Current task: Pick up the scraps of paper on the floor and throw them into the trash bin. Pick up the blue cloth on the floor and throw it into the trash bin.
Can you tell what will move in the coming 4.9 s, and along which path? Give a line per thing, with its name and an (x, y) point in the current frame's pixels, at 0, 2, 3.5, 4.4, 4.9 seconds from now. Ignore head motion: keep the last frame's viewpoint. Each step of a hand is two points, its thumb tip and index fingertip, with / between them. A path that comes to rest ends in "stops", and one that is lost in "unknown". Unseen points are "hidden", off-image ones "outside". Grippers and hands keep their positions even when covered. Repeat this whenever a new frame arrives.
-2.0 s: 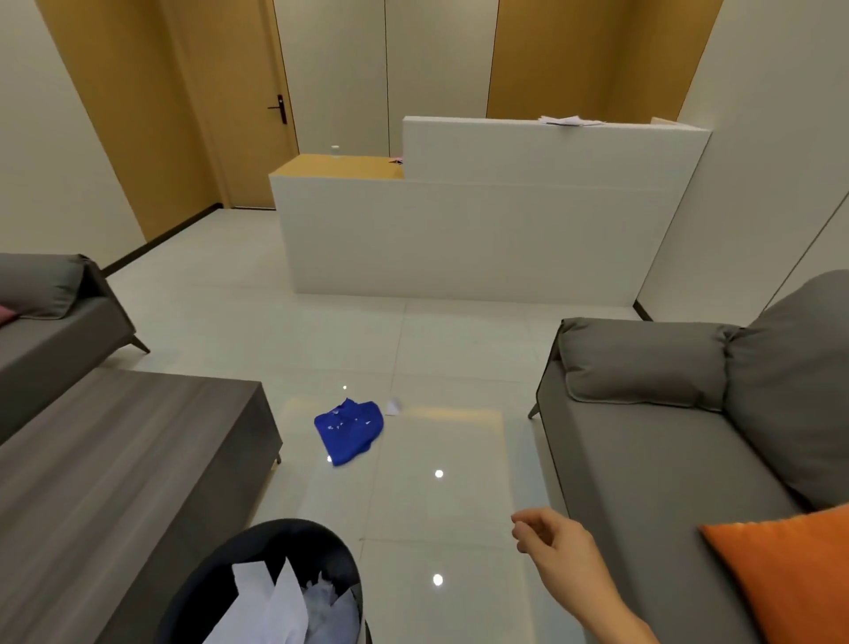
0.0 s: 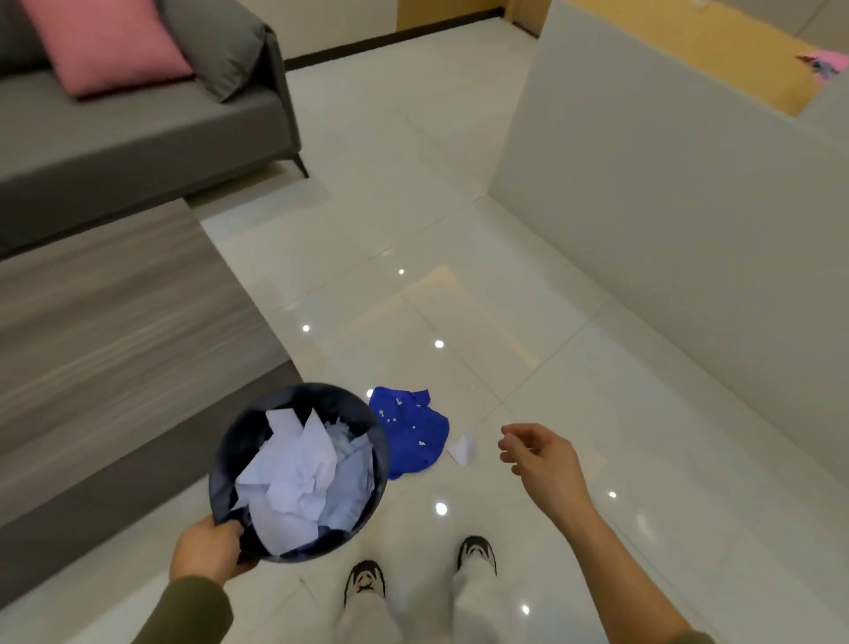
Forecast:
black round trash bin: (300, 471) (285, 515) stops
blue cloth: (409, 430) (409, 430) (470, 418) (439, 394) (424, 400)
left hand: (238, 538)/(246, 537) (347, 412)/(345, 407) (478, 428)/(482, 408) (409, 416)/(410, 400) (412, 402)/(405, 376)
right hand: (507, 439)/(499, 432) (446, 413)/(444, 408) (476, 414)/(477, 415) (422, 377)/(423, 368) (430, 388)/(437, 375)

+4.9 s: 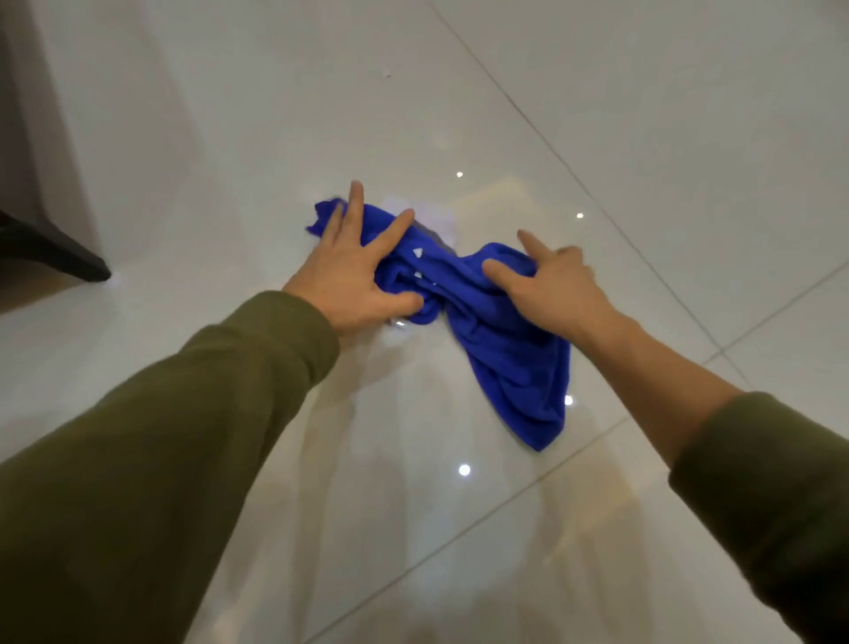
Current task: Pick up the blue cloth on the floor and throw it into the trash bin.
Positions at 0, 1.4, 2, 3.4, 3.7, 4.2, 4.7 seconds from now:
blue cloth: (464, 303) hidden outside stops
white paper scrap: (432, 228) (432, 228) (432, 228) (408, 301) (432, 321) hidden hidden

